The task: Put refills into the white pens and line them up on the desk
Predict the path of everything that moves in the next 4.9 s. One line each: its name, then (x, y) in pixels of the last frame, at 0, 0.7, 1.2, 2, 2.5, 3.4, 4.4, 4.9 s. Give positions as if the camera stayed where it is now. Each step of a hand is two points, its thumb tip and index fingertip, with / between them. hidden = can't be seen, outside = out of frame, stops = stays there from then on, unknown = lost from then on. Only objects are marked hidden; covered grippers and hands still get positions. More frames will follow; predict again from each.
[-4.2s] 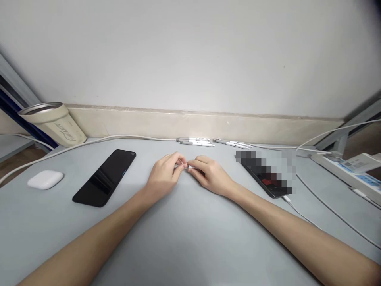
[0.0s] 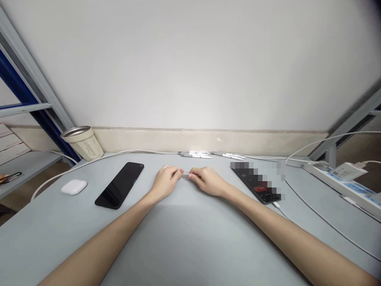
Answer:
white pen with gray grip: (189, 176) (194, 160) (198, 165) stops
white pen with gray grip: (233, 156) (227, 154) (223, 153) (206, 161) (186, 169) (188, 171) (187, 174) (189, 175)
left hand: (182, 170)/(179, 181) (174, 167)/(173, 163) (175, 170)/(177, 169) (181, 173)/(182, 175) (178, 168)/(180, 165) (181, 172)/(183, 171) (184, 173)/(182, 176) (187, 175)/(184, 173)
right hand: (190, 176)/(191, 181) (201, 161)/(202, 158) (223, 153)/(224, 154) (195, 160)/(204, 171) (188, 169)/(186, 175) (188, 173)/(186, 174) (189, 176)/(187, 177) (190, 176)/(187, 177)

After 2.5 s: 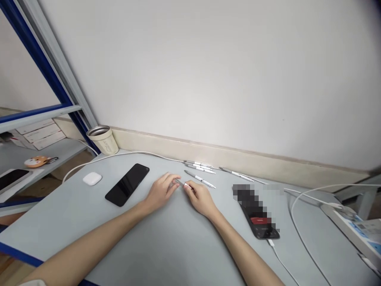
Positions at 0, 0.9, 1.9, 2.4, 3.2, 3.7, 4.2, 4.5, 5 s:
white pen with gray grip: (186, 186) (188, 189) (188, 195) (190, 196) (190, 195) (191, 194) (189, 194) (192, 189) (188, 192)
left hand: (178, 184)/(182, 180) (180, 188)/(184, 186) (183, 189)/(182, 190) (185, 192)/(184, 188) (179, 185)/(178, 190) (178, 186)/(180, 186) (181, 190)/(182, 190) (175, 181)/(176, 181) (177, 183)/(179, 183)

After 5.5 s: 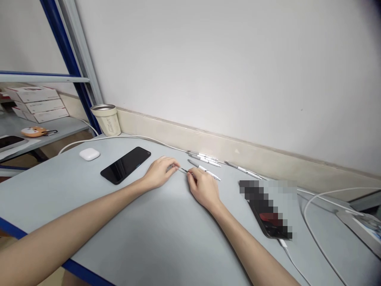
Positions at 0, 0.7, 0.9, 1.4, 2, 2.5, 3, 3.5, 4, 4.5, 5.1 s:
left hand: (177, 168)/(180, 169) (174, 166)/(179, 165) (175, 166)/(181, 164) (174, 168)/(179, 169) (176, 169)/(182, 167) (179, 172)/(187, 166) (183, 174)/(186, 173) (186, 176)/(187, 175) (180, 171)/(180, 168) (179, 170)/(179, 170) (178, 168)/(176, 170)

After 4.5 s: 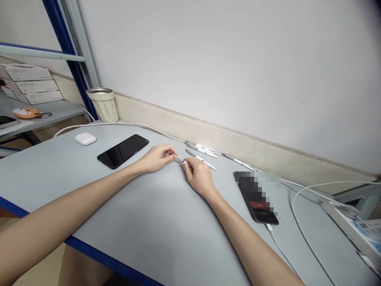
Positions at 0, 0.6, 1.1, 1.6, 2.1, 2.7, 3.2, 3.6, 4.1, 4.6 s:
white pen with gray grip: (183, 162) (184, 162) (183, 162) (178, 163) (193, 146) (178, 153) (172, 154) (185, 149) stops
white pen with gray grip: (238, 161) (238, 161) (238, 161) (238, 161) (238, 161) (238, 161) (238, 161) (230, 156) (232, 148) (208, 159)
left hand: (176, 156)/(176, 157) (175, 155)/(173, 158) (177, 160)/(176, 155) (176, 155)/(174, 163) (179, 156)/(176, 143) (175, 153)/(172, 160) (174, 155)/(169, 161) (171, 149)/(172, 144) (171, 152)/(173, 150) (171, 155)/(173, 155)
right hand: (185, 164)/(182, 165) (185, 164)/(183, 165) (185, 164)/(182, 165) (183, 164)/(181, 165) (194, 152)/(193, 159) (182, 159)/(180, 160) (178, 161)/(176, 164) (217, 148)/(215, 149) (226, 146)/(224, 145) (184, 147)/(192, 164)

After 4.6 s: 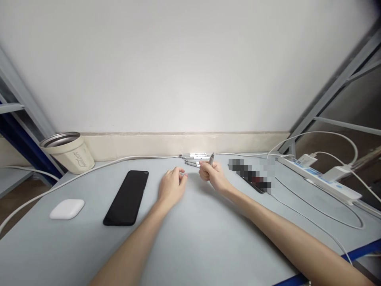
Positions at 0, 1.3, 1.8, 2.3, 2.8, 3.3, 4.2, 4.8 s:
white pen with gray grip: (211, 163) (190, 176) (190, 172) (190, 171) (191, 171) stops
left hand: (184, 175)/(184, 174) (187, 177)/(186, 181) (186, 177)/(187, 175) stops
right hand: (198, 164)/(210, 175) (192, 177)/(192, 181) (194, 173)/(194, 173) (194, 172)/(195, 173) (197, 172)/(195, 174) (199, 175)/(195, 174) stops

